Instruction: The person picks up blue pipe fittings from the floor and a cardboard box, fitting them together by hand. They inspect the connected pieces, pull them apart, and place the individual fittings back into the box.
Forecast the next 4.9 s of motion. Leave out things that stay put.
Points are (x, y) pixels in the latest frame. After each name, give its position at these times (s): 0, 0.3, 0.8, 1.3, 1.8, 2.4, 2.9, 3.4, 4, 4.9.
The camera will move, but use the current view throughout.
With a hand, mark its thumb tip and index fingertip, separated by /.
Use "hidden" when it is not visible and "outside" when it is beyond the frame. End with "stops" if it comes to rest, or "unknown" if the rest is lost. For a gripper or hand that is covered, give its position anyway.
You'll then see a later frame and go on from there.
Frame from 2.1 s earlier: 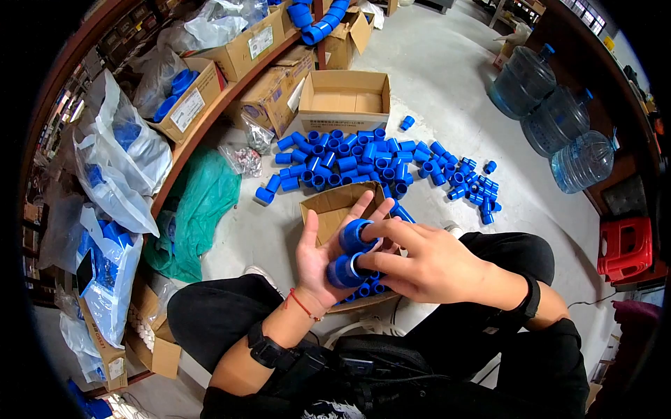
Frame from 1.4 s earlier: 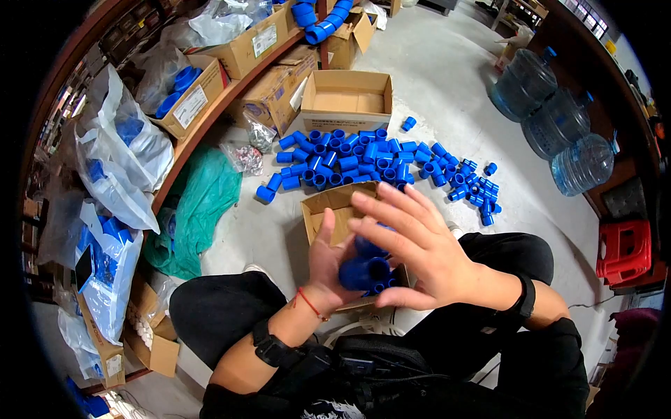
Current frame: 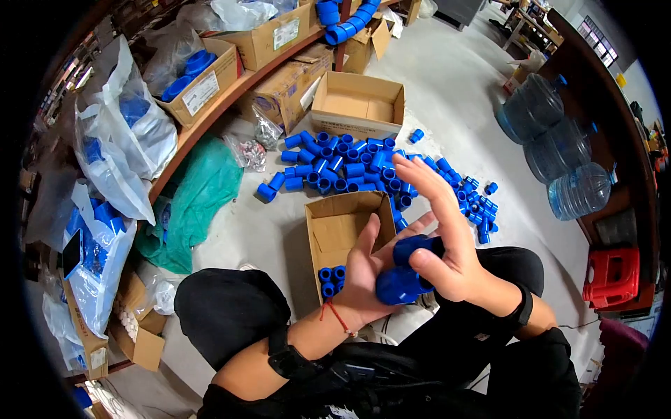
blue reducer pipe fitting: (416, 249) (411, 238) (396, 251) (391, 255) (389, 255) (387, 258) (389, 259) (391, 258) (385, 260) (388, 268)
blue reducer pipe fitting: (401, 285) (403, 270) (398, 281) (393, 282) (392, 283) (391, 285) (390, 285) (392, 283) (386, 287) (388, 294)
left hand: (371, 212)/(432, 219) (366, 205)/(417, 205) (365, 219)/(394, 214) (365, 223)/(395, 220) (360, 223)/(386, 219) (355, 224)/(374, 210) (357, 226)/(375, 213) (357, 225)/(377, 217) (351, 225)/(375, 217) (357, 234)/(379, 224)
right hand: (406, 259)/(405, 172) (436, 200)/(426, 163) (412, 217)/(410, 187) (404, 222)/(396, 200) (399, 224)/(390, 214) (397, 225)/(385, 217) (404, 225)/(398, 205) (409, 216)/(400, 200) (402, 229)/(395, 209) (401, 235)/(391, 217)

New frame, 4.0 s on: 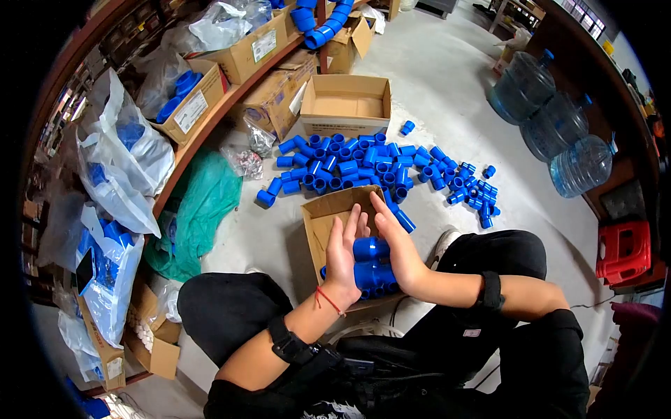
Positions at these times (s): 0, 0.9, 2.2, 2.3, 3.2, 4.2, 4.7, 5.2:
blue reducer pipe fitting: (370, 249) (374, 257) (374, 263) (373, 263) (382, 243) (374, 249) (370, 251) (375, 254)
blue reducer pipe fitting: (373, 275) (376, 282) (376, 289) (375, 288) (370, 283) (368, 291) (363, 291) (397, 268)
left hand: (334, 218)/(360, 209) (339, 225)/(364, 215) (367, 239)/(370, 223) (363, 236)/(375, 224) (340, 220)/(386, 214) (338, 218)/(392, 205) (344, 221)/(390, 217) (343, 220)/(392, 212)
right hand: (380, 216)/(376, 199) (382, 223)/(374, 207) (381, 233)/(372, 217) (378, 232)/(371, 219) (373, 241)/(367, 197) (362, 309)/(379, 282) (364, 323)/(380, 283) (406, 274)/(423, 249)

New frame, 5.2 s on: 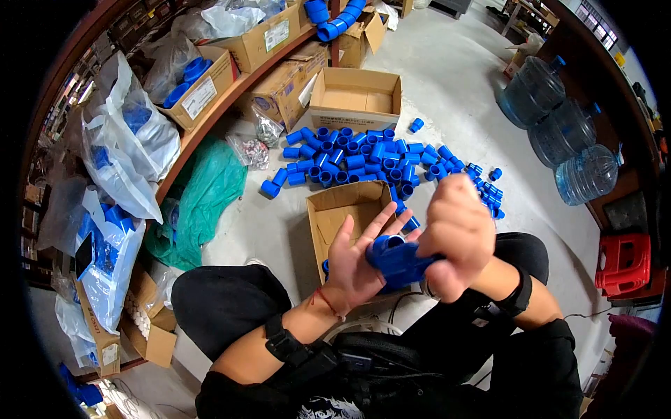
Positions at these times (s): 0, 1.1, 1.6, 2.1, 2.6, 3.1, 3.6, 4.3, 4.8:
blue reducer pipe fitting: (382, 249) (371, 246) (359, 241) (354, 243) (355, 239) (375, 224) (376, 232) (345, 230) (334, 230)
blue reducer pipe fitting: (407, 264) (387, 222) (371, 215) (376, 230) (380, 238) (386, 214) (383, 198) (379, 177) (351, 236)
left hand: (351, 213)/(400, 208) (340, 212)/(384, 211) (334, 203)/(376, 202) (329, 200)/(376, 195) (322, 198)/(354, 188) (350, 198)/(373, 202) (370, 206)/(380, 213) (372, 202)/(379, 212) (327, 222)/(331, 224)
right hand: (416, 271)/(434, 246) (392, 223)/(389, 201) (392, 193)/(381, 174) (362, 241)/(366, 192) (366, 262)/(357, 230) (371, 215)/(361, 217) (377, 212)/(375, 218) (393, 209)/(387, 204) (356, 219)/(352, 214)

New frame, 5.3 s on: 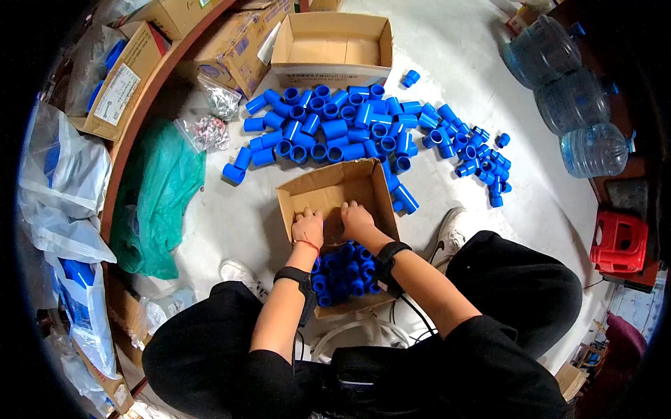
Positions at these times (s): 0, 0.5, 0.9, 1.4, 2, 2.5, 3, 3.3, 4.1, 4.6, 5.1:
blue reducer pipe fitting: (313, 209) (312, 193) (258, 223) (223, 281) (258, 266) (321, 355) (355, 367) (362, 388) (366, 409) (390, 398) (401, 301)
blue reducer pipe fitting: (340, 228) (343, 222) (346, 209) (342, 235) (334, 231) (451, 414) (450, 411) outside outside outside (429, 372)
left hand: (315, 225)/(317, 215) (323, 205)/(309, 191) (270, 242)/(263, 202) (210, 316)/(224, 256) (221, 295)/(255, 245) (360, 371)/(316, 366) (397, 373)/(395, 373) (404, 400)/(411, 389) (404, 410)/outside (424, 397)/(407, 405) (386, 331)/(376, 279)
right hand: (342, 233)/(345, 212) (343, 239)/(351, 219) (340, 219)/(347, 198) (339, 244)/(345, 226) (338, 234)/(344, 216) (464, 371)/(481, 320) (449, 385)/(474, 355) (462, 386)/(487, 392) outside/(487, 306) outside/(383, 346) (388, 359)/(373, 286)

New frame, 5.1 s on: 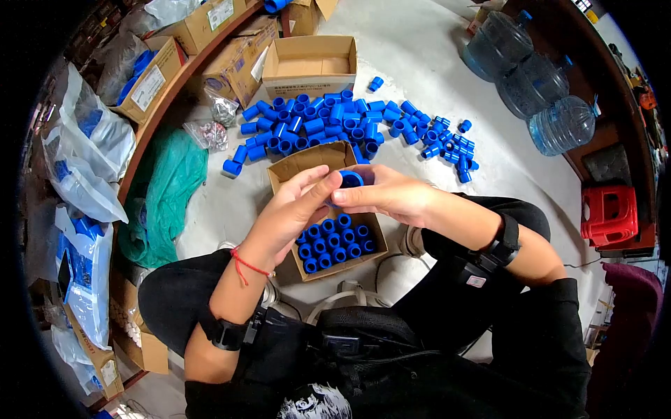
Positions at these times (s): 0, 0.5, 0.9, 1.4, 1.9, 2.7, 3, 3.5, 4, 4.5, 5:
blue reducer pipe fitting: (349, 181) (344, 183) (353, 182) (351, 195) (354, 213) (349, 211) hidden hidden hidden hidden hidden
blue reducer pipe fitting: (358, 184) (345, 191) (359, 188) (353, 193) (355, 212) hidden hidden hidden hidden hidden hidden
blue reducer pipe fitting: hidden hidden hidden hidden (466, 160) (468, 153) (467, 155) (469, 154) (444, 77) (355, 78) (338, 116)
blue reducer pipe fitting: hidden hidden hidden hidden (468, 170) (467, 161) (467, 164) (466, 159) (443, 88) (417, 173) (393, 160)
left hand: (330, 172)/(331, 172) (329, 161)/(332, 164) (341, 160)/(341, 170) (357, 192)/(346, 184) (355, 211)/(351, 207) (359, 212)/(347, 207) (352, 208)/(345, 203) (340, 194)/(339, 189) (300, 121)/(300, 118) (339, 140)/(345, 117) (325, 149)/(329, 126)
right hand: (334, 196)/(331, 182) (342, 166)/(331, 175) (362, 176)/(351, 166) (391, 144)/(395, 145) (424, 162)/(425, 167) (458, 172)/(470, 161) (460, 175)/(471, 164) (457, 168)/(468, 167) (429, 92)/(443, 84) (366, 165)/(340, 169) (372, 135)/(351, 128)

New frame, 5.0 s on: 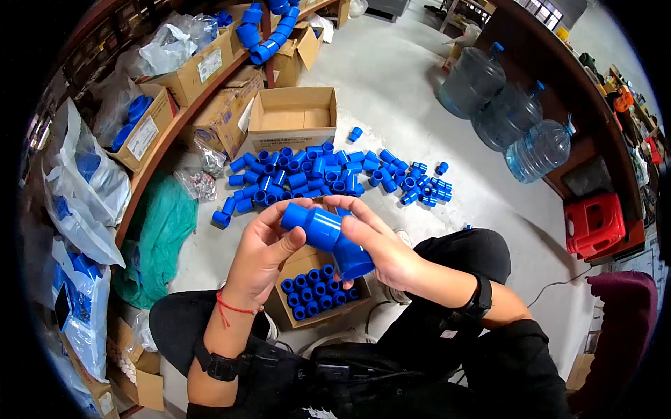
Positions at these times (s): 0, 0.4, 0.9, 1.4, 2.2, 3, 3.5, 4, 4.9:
blue reducer pipe fitting: (312, 224) (333, 225) (369, 240) (392, 253) (376, 250) (360, 235) (344, 235) (331, 243) (280, 239)
blue reducer pipe fitting: (352, 257) (366, 253) (400, 248) (407, 251) (391, 234) (382, 212) (352, 211) (328, 221) hidden
left hand: (306, 231)/(309, 204) (319, 232)/(324, 210) (350, 266)/(348, 226) (366, 284)/(359, 241) (361, 269)/(346, 243) (341, 248)/(328, 231) (334, 246)/(323, 232) (322, 245)/(324, 210) (280, 223)/(288, 231)
right hand: (343, 219)/(328, 204) (353, 280)/(339, 195) (386, 185)/(347, 209) (385, 197)/(366, 212) (389, 191)/(376, 209) (357, 219)/(357, 199) (333, 266)/(350, 180) (324, 261)/(340, 190) (287, 229)/(285, 231)

